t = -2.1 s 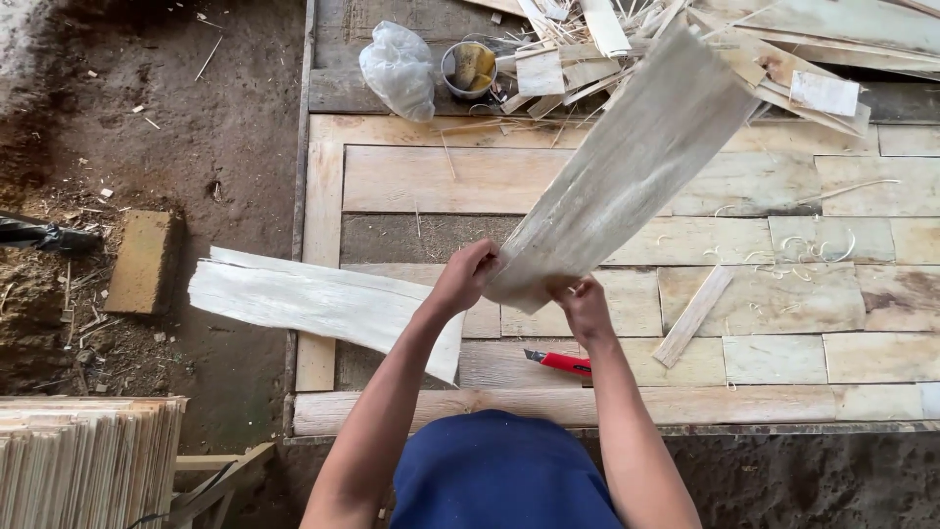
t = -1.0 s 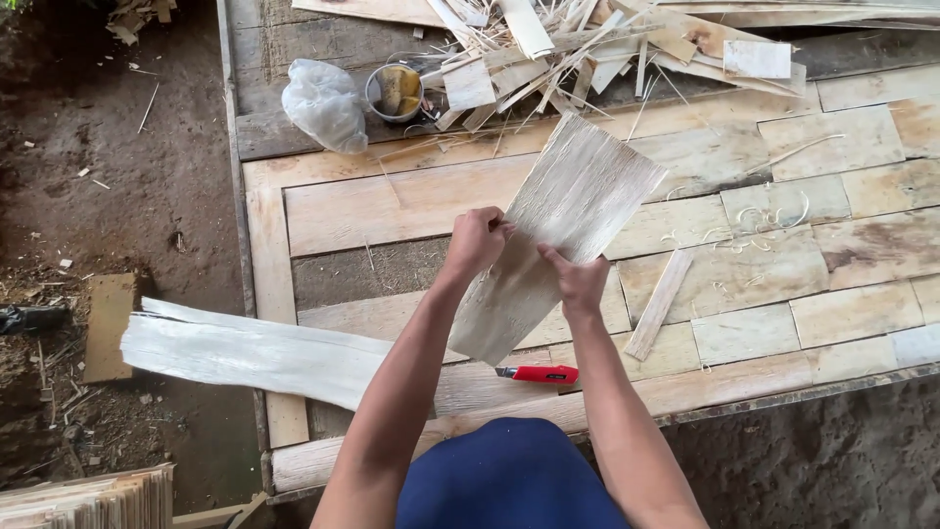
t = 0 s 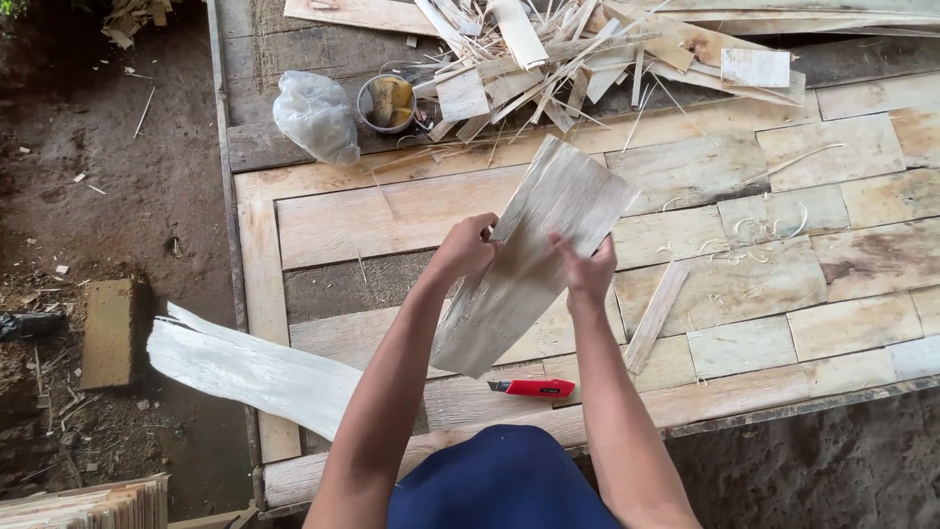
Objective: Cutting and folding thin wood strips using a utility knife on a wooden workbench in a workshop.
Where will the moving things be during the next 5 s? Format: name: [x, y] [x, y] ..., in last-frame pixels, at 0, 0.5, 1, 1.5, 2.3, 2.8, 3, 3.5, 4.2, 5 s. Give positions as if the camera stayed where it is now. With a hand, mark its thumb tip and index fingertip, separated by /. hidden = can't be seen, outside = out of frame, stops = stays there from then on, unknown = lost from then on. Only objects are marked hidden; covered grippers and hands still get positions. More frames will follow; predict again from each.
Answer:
short wide pale veneer sheet: [532, 253] [536, 248] [520, 255] [518, 257] [517, 257] [519, 247] [520, 240] [515, 242] [516, 256] [639, 172]
long narrow veneer strip: hidden hidden hidden hidden [466, 300] [464, 297] [465, 292] [462, 285] [492, 214] [464, 306]
left hand: [500, 245]/[497, 236] [515, 209]/[507, 216] [500, 212]/[493, 222] [503, 212]/[496, 220] [500, 211]/[491, 217] [513, 189]/[504, 182] [508, 179]/[499, 188] [509, 170]/[494, 179] [527, 161]/[514, 173] [514, 218]/[502, 174]
right hand: [543, 231]/[589, 217] [538, 218]/[626, 199] [519, 219]/[605, 203] [507, 222]/[600, 181] [497, 214]/[589, 175] [516, 187]/[579, 144] [514, 181]/[580, 131] [510, 182]/[567, 134] [539, 191]/[574, 157] [712, 172]/[764, 163]

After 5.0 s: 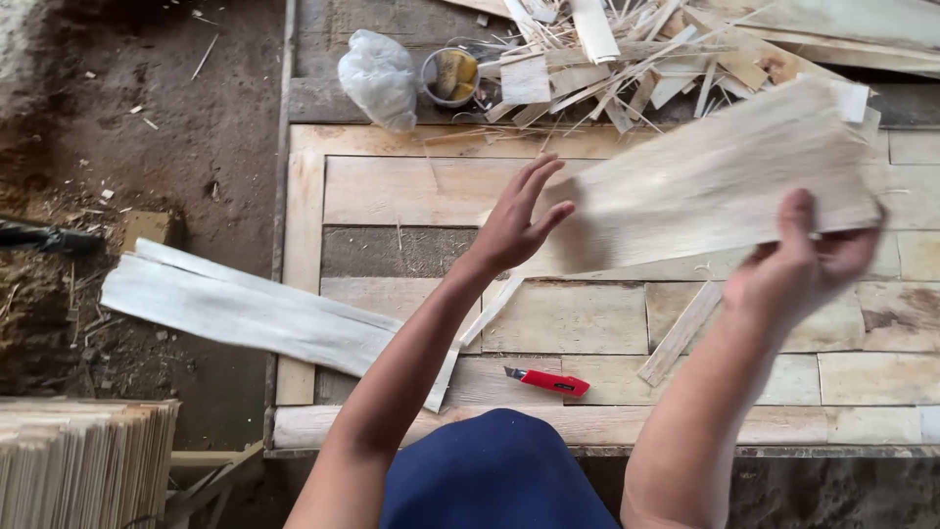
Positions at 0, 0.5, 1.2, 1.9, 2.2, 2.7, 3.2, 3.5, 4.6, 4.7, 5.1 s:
short wide pale veneer sheet: [712, 179] [315, 277] [291, 318] [241, 280] [278, 257] [363, 242] [430, 267] [443, 301] [476, 339] [482, 342] [505, 339]
long white veneer sheet with split end: [276, 319] [276, 319] [276, 319] [275, 278] [422, 128] [671, 18] [635, 70] stops
long narrow veneer strip: [507, 291] [507, 291] [337, 291] [342, 280] [495, 183] [683, 88] [658, 134] stops
left hand: [572, 207]/[566, 162] [286, 296]/[289, 307] [271, 334]/[277, 342] [233, 312]/[243, 321] [278, 297]/[276, 295] [345, 273]/[346, 270] [405, 283]/[406, 275] [442, 326]/[415, 297] [469, 387]/[437, 338] [471, 393]/[443, 342] [429, 378]/[412, 337]
right hand: [791, 190]/[850, 188] [474, 311]/[500, 310] [436, 340]/[433, 323] [411, 349]/[412, 343] [495, 294]/[498, 292] [632, 174]/[637, 187] [459, 316]/[457, 313] [463, 341]/[471, 350] [495, 378]/[495, 373] [504, 360]/[506, 346] [521, 338]/[536, 320]

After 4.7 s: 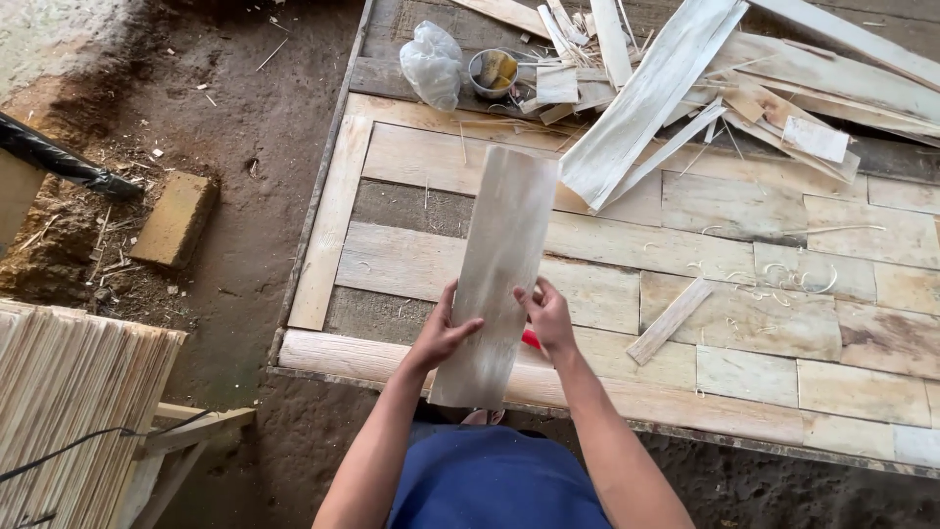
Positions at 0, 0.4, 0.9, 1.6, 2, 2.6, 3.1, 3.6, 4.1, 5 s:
short wide pale veneer sheet: [495, 275] [515, 279] [484, 263] [448, 223] [447, 219] [440, 206] [439, 206] [441, 206] [442, 209] [474, 176]
left hand: [478, 320]/[459, 274] [442, 305]/[431, 271] [381, 276]/[376, 261] [367, 229]/[352, 211] [368, 230]/[355, 211] [389, 203]/[384, 186] [411, 215]/[407, 192] [412, 214]/[408, 190] [413, 214]/[407, 189] [425, 150]/[423, 131]
right hand: [514, 288]/[516, 281] [530, 276]/[545, 267] [519, 274]/[525, 283] [530, 254]/[542, 250] [533, 255]/[544, 251] [521, 237]/[529, 224] [478, 226]/[487, 215] [478, 226]/[488, 217] [502, 234]/[504, 245] [511, 202]/[507, 213]

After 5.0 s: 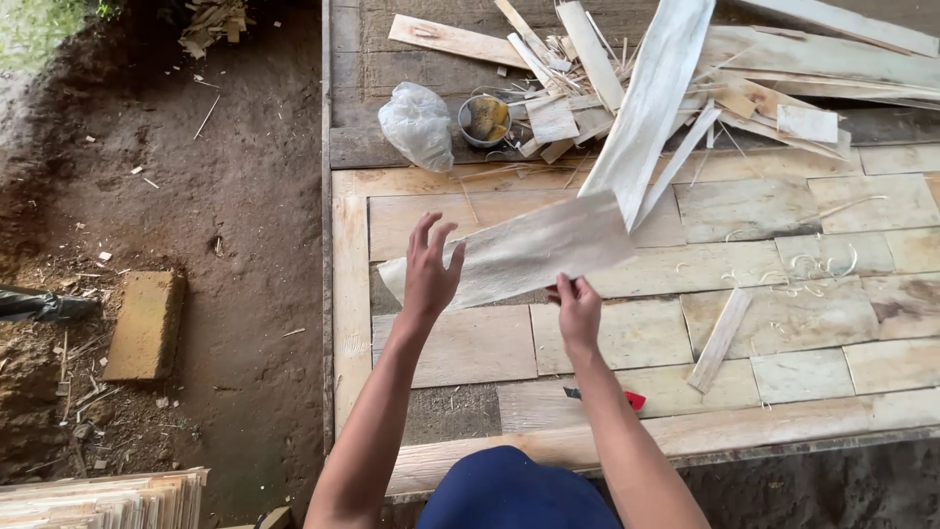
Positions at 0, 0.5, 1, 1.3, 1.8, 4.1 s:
short wide pale veneer sheet: [511, 253] [481, 296] [451, 312] [467, 316] [497, 324] [545, 80]
long white veneer sheet with split end: [651, 100] [651, 100] [651, 100] [651, 100] [651, 100] [698, 104]
left hand: [462, 246]/[456, 226] [451, 281]/[446, 273] [413, 313]/[403, 311] [376, 310]/[349, 327] [405, 331]/[378, 316] [405, 349]/[414, 343]
right hand: [561, 275]/[556, 285] [568, 277]/[547, 286] [553, 321]/[556, 306] [567, 319]/[585, 306] [582, 322]/[606, 302] [651, 226]/[653, 222]

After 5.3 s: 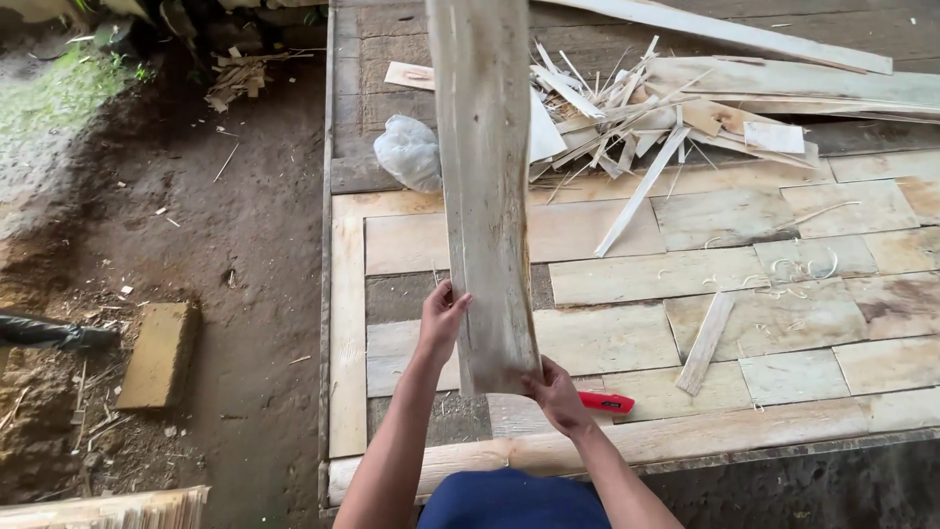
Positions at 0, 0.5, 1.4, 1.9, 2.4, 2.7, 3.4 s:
long white veneer sheet with split end: [486, 176] [565, 279] [474, 344] [473, 341] [318, 207] [336, 283] [379, 312]
red utility knife: [602, 401] [602, 401] [591, 398] [583, 387] [570, 367] [556, 356] [564, 323]
left hand: [472, 295]/[459, 301] [449, 338]/[453, 325] [433, 344]/[428, 336] [426, 349]/[422, 342] [381, 289]/[371, 280] [383, 310]/[360, 310] [424, 327]/[423, 338]
right hand: [520, 377]/[516, 364] [541, 325]/[544, 326] [578, 409]/[580, 384] [576, 400]/[579, 385] [554, 348]/[551, 348] [537, 324]/[535, 332] [545, 311]/[550, 306]

